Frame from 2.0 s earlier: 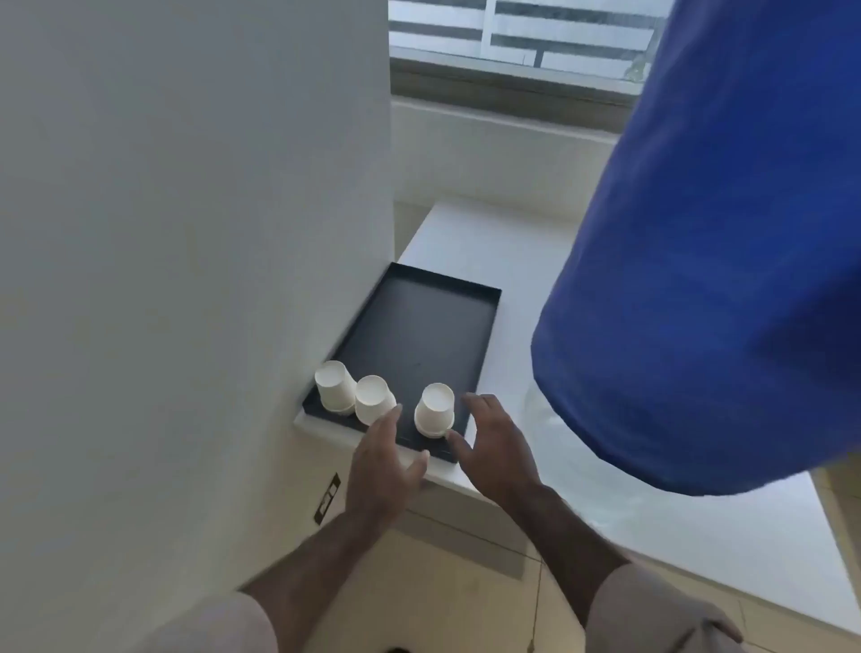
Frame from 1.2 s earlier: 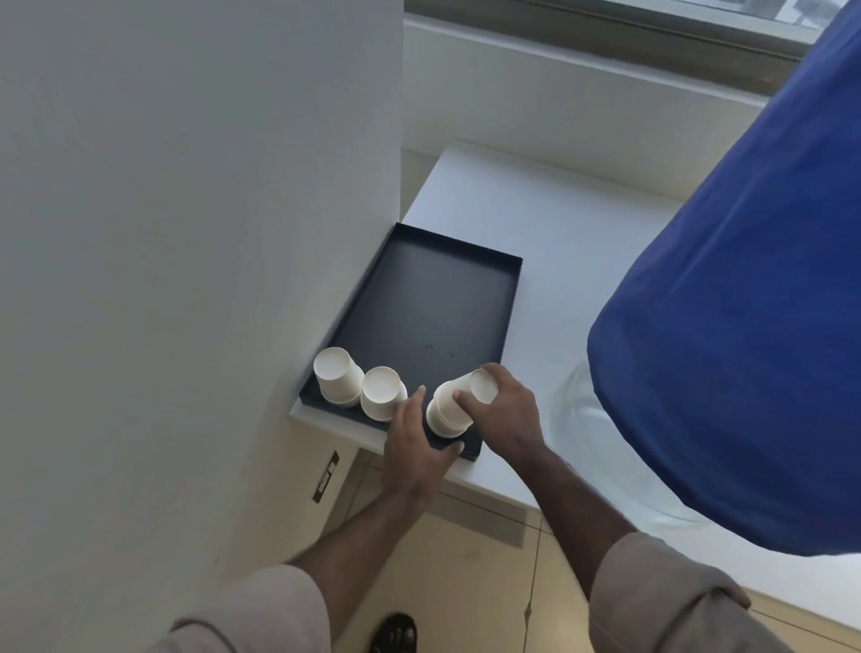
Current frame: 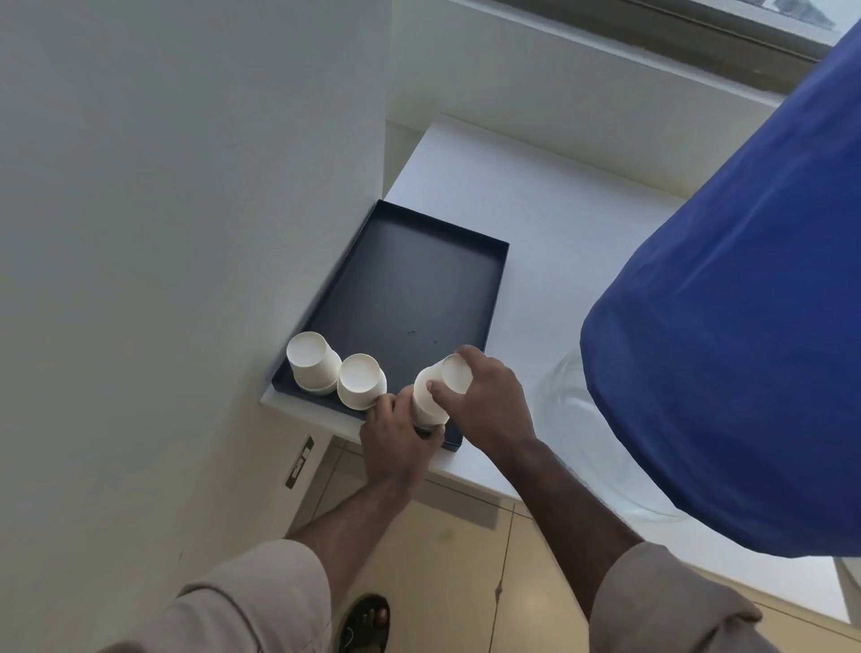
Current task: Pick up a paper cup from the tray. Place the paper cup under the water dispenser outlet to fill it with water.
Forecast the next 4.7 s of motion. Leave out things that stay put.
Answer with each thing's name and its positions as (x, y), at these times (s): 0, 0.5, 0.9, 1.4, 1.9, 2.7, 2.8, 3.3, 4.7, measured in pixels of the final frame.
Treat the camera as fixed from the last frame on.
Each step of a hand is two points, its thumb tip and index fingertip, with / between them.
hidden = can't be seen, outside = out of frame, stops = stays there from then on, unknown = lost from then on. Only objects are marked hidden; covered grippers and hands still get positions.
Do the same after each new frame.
white paper cup: (443, 384) (484, 370) (514, 457) (534, 560) (553, 572) (560, 545) (561, 544) (566, 546) (568, 550)
white dispenser tap lever: hidden hidden hidden (647, 593) (596, 560) (607, 552) stops
left hand: (439, 432)/(411, 398) (433, 444)/(396, 401) (522, 474)/(506, 442) (571, 598)/(529, 530) (574, 591)/(549, 546) (580, 563)/(554, 528) (582, 564)/(554, 527) (589, 567)/(557, 527) (599, 572)/(561, 527)
right hand: (432, 377)/(453, 357) (486, 364)/(514, 342) (509, 510)/(558, 463) (629, 599)/(634, 568) (592, 581)/(596, 547) (607, 544)/(621, 584) (607, 542)/(631, 589) (609, 541)/(614, 567) (607, 540)/(632, 583)

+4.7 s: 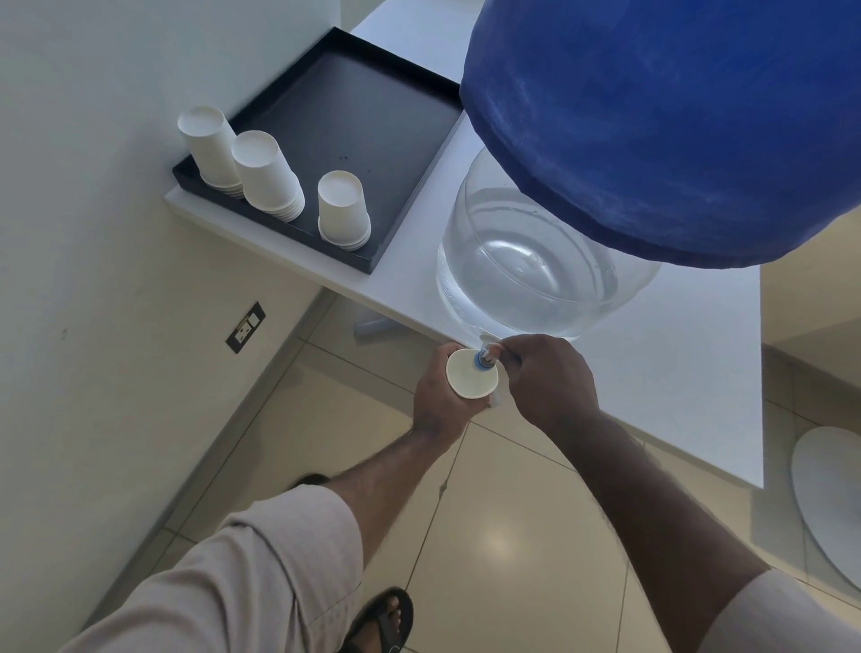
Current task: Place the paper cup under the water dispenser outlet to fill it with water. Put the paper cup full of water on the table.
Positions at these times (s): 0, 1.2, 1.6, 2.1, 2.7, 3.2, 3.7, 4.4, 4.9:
white paper cup: (471, 374) (470, 374) (471, 374) (471, 374) (463, 372) (466, 374) (463, 391) (519, 449) (642, 425)
left hand: (499, 399)/(468, 354) (491, 396)/(466, 353) (493, 397)/(466, 354) (495, 397)/(465, 353) (495, 391)/(466, 351) (500, 396)/(472, 353) (481, 423)/(462, 370) (526, 495)/(516, 422) (642, 474)/(640, 402)
right hand: (500, 344)/(514, 379) (502, 345)/(521, 378) (503, 346)/(501, 370) (506, 352)/(509, 379) (486, 388)/(497, 351) (491, 388)/(488, 365) (485, 410)/(487, 383) (561, 472)/(548, 434) (682, 456)/(680, 418)

